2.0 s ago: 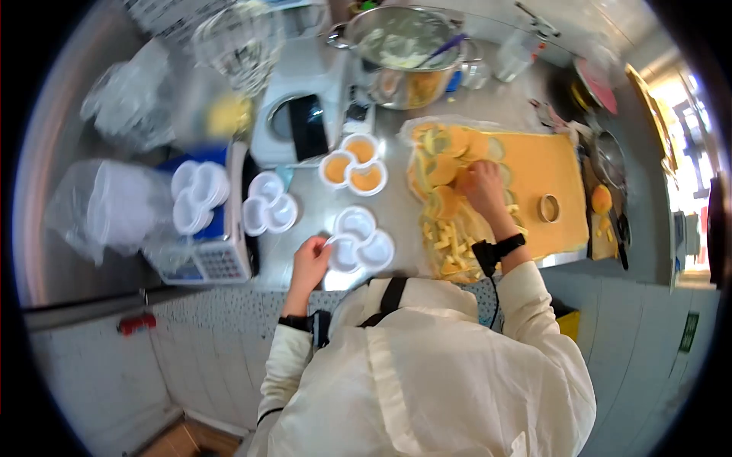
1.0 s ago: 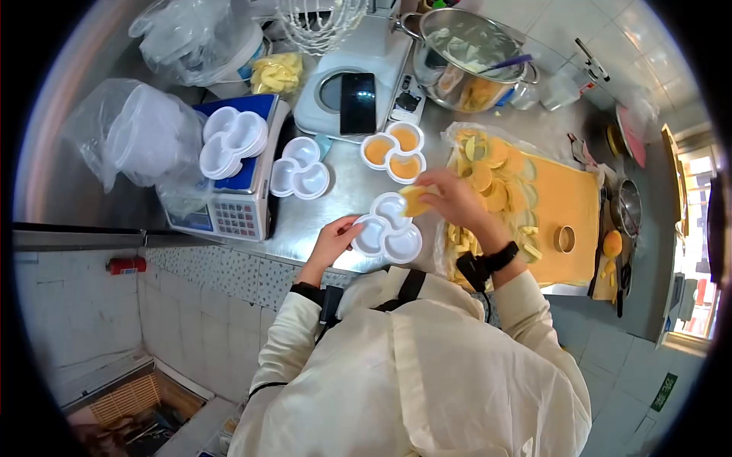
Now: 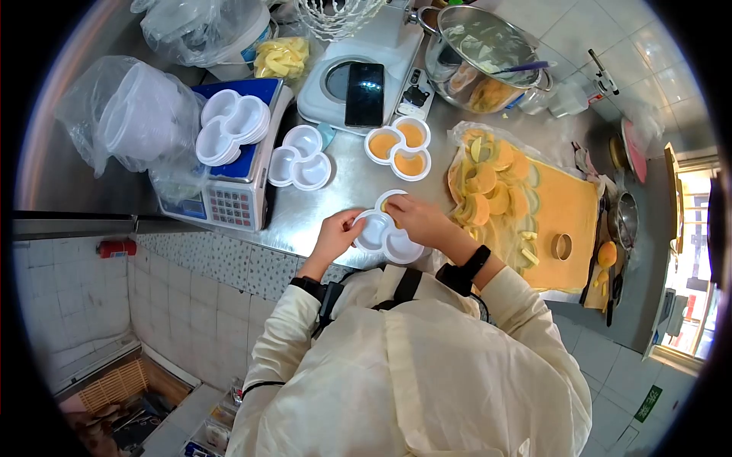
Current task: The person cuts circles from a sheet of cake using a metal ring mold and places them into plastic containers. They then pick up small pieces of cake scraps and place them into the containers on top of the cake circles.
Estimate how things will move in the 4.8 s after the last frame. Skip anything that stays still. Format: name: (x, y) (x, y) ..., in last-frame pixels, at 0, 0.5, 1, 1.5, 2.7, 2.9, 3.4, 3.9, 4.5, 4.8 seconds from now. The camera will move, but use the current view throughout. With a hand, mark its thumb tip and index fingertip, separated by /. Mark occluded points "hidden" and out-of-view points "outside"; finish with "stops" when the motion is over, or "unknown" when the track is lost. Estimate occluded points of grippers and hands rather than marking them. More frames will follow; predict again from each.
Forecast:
round cake slice: (392, 207) (391, 207) (389, 204) (389, 210) (371, 214) (368, 215) (364, 228) stops
round cake slice: hidden hidden hidden hidden (481, 206) (477, 212) (402, 211) (395, 220) (395, 212) (395, 211)
left hand: (364, 219)/(366, 211) (360, 217)/(361, 207) (359, 216)/(360, 206) (358, 216)/(358, 202) (353, 202)/(354, 198) (355, 207)/(353, 204) (353, 218)/(352, 211) (358, 225)/(360, 216) stops
right hand: (400, 217)/(390, 208) (413, 205)/(400, 196) (414, 217)/(405, 205) (403, 223)/(389, 209) (482, 208)/(490, 200) (480, 211)/(491, 204) (408, 208)/(414, 192) (400, 215)/(398, 205) (412, 234)/(405, 232) (416, 236)/(401, 230)

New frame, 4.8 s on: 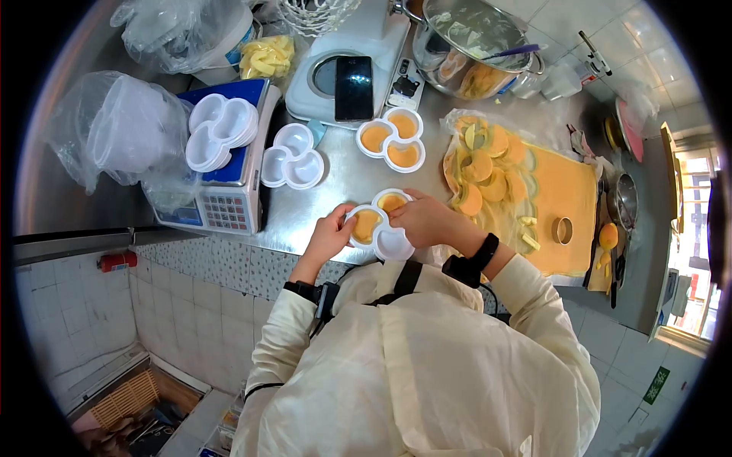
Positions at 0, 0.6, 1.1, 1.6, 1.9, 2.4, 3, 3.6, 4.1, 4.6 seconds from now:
round cake slice: (365, 225) (366, 223) (368, 224) (361, 215) (360, 217) (365, 229) (368, 231) (373, 236) (381, 238) (383, 240)
round cake slice: (391, 205) (391, 204) (394, 207) (388, 198) (389, 197) (388, 203) (385, 203) (376, 201) (360, 211) (360, 216)
round cake slice: hidden hidden hidden hidden hidden hidden hidden (475, 202) (451, 202) (391, 206)
left hand: (356, 216)/(357, 208) (357, 215)/(357, 207) (359, 217)/(358, 210) (350, 205)/(351, 197) (348, 205)/(352, 194) (356, 225)/(351, 205) (354, 227)/(348, 209) (362, 192)/(362, 184) (347, 209)/(340, 205) (348, 211)/(351, 201)
right hand: (414, 228)/(398, 223) (397, 214)/(388, 205) (404, 211)/(396, 200) (411, 219)/(394, 209) (387, 220)/(388, 207) (420, 211)/(413, 204) (457, 194)/(453, 185) (475, 200)/(484, 189) (457, 198)/(466, 185) (396, 204)/(397, 189)

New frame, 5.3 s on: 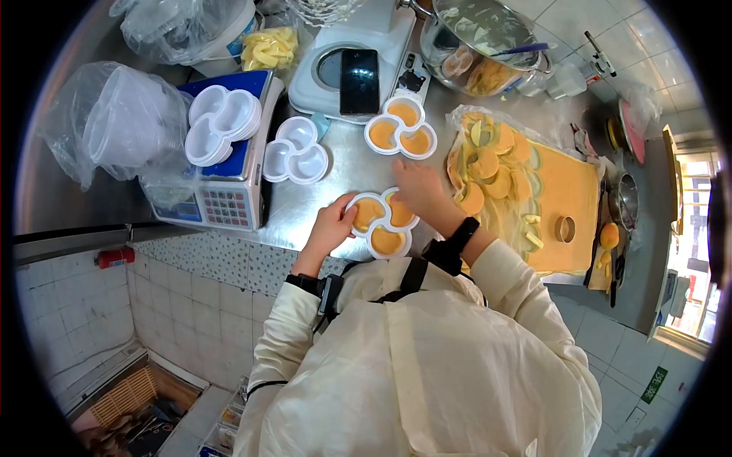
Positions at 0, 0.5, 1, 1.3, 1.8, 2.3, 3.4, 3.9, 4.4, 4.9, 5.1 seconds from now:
white three-cup plastic container: (383, 222) (380, 219) (378, 222) (381, 223) (382, 222) (378, 223) (342, 187) (298, 151) stops
white three-cup plastic container: (295, 151) (295, 151) (295, 151) (295, 151) (295, 151) (295, 151) (273, 260) (345, 223) (362, 202) stops
round cake slice: (387, 240) (383, 239) (380, 240) (381, 242) (379, 241) (377, 242) (330, 204) (287, 168) stops
round cake slice: (366, 213) (362, 211) (363, 211) (366, 211) (365, 210) (365, 209) (332, 168) (288, 135) stops
round cake slice: (400, 210) (396, 206) (394, 212) (398, 216) (398, 212) (396, 218) (362, 189) (315, 149) stops
round cake slice: hidden hidden hidden hidden hidden hidden hidden hidden (521, 182) (468, 202) (402, 192)
left hand: (355, 205)/(359, 195) (350, 205)/(353, 195) (352, 203)/(356, 194) (354, 203)/(357, 192) (351, 202)/(355, 193) (353, 200)/(356, 190) (261, 281)/(259, 266) (332, 234)/(330, 222) (335, 206)/(343, 223) (343, 192)/(339, 178) (338, 201)/(337, 184)
right hand: (394, 196)/(400, 173) (402, 212)/(401, 188) (392, 216)/(389, 179) (401, 211)/(385, 187) (396, 196)/(392, 188) (397, 210)/(396, 196) (371, 174)/(374, 169) (394, 170)/(396, 162) (520, 186)/(528, 172) (478, 192)/(479, 188) (410, 186)/(418, 173)

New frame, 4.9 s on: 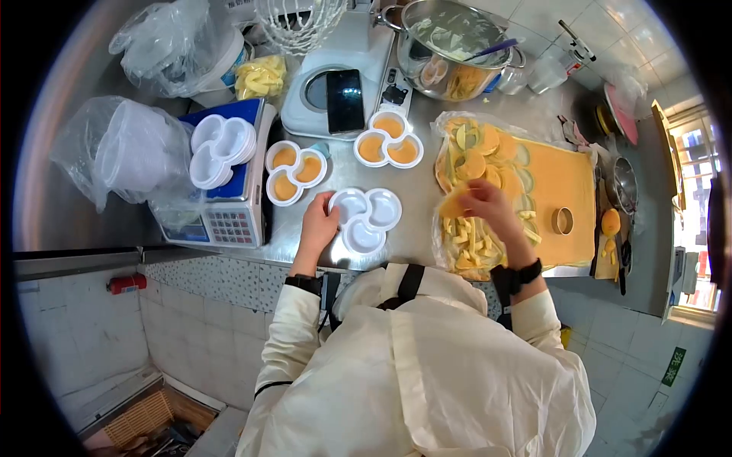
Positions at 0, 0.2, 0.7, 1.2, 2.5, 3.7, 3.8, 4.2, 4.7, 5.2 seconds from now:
round cake slice: (455, 203) (391, 201) (375, 205) (374, 201) (360, 195) (358, 199) (357, 199) (354, 197) stops
round cake slice: hidden hidden hidden hidden (472, 164) (386, 210) (385, 213) (384, 205) (377, 206) (378, 198)
left hand: (337, 206)/(333, 193) (334, 215)/(332, 199) (332, 217)/(329, 200) (339, 219)/(337, 200) (334, 221)/(330, 215) (355, 224)/(349, 224) (355, 225)/(349, 224) (353, 221)/(351, 216) (350, 219)/(343, 221) (347, 217)/(339, 220)
right hand: (463, 192)/(465, 188) (398, 193)/(405, 181) (377, 202)/(377, 194) (378, 208)/(376, 201) (470, 164)/(485, 155) (392, 203)/(395, 197) (394, 208)/(394, 202) (391, 211)/(380, 202) (384, 208)/(378, 199) (383, 224)/(368, 215)

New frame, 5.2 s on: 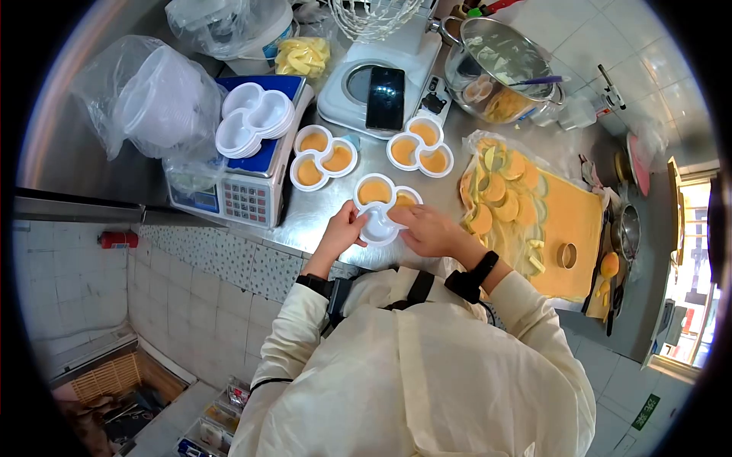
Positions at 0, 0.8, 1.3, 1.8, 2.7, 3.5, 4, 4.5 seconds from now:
white three-cup plastic container: (384, 207) (381, 205) (376, 207) (378, 210) (365, 207) (373, 211) stops
round cake slice: (375, 192) (371, 191) (366, 192) (361, 202) (360, 227) stops
round cake slice: (404, 201) (401, 202) (397, 200) (394, 202) (350, 192) (361, 196) stops
round cake slice: hidden hidden hidden hidden (497, 212) (390, 207) (393, 203) (392, 210)
left hand: (368, 214)/(360, 216) (365, 212)/(358, 216) (361, 214)/(355, 218) (332, 208)/(332, 208) (346, 215)/(337, 219) (359, 219)/(351, 222) (359, 218)/(353, 218) (356, 214)/(349, 214)
right hand: (406, 228)/(393, 216) (410, 224)/(397, 215) (405, 221)/(392, 211) (540, 240)/(541, 238) (501, 210)/(508, 203) (394, 208)/(394, 195) (391, 231)/(382, 214) (403, 229)/(390, 221)

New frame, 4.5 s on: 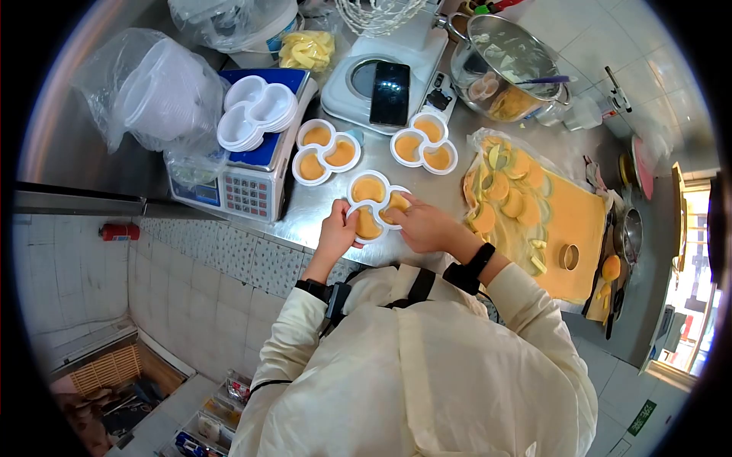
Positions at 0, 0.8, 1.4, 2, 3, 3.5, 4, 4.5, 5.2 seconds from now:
white three-cup plastic container: (377, 206) (377, 204) (375, 204) (333, 138) (329, 150) (331, 143) stops
round cake slice: (367, 224) (366, 221) (365, 221) (316, 151) (322, 172) (326, 160) stops
round cake slice: (368, 190) (367, 188) (366, 186) (330, 120) (314, 133) stops
round cake slice: (395, 207) (393, 206) (393, 204) (350, 142) (350, 145) (348, 133) stops
left hand: (358, 210)/(351, 210) (357, 206)/(351, 205) (354, 208)/(352, 205) (258, 186)/(260, 178) (295, 187)/(287, 173) (317, 172)/(311, 167) (249, 134)/(247, 111) (255, 131)/(268, 101) (241, 115)/(252, 95)
right hand: (405, 225)/(392, 218) (400, 224)/(393, 216) (401, 226)/(391, 210) (365, 155)/(355, 149) (375, 157)/(364, 149) (367, 144)/(357, 135) (435, 170)/(425, 165) (512, 227)/(511, 224) (525, 247)/(523, 245)

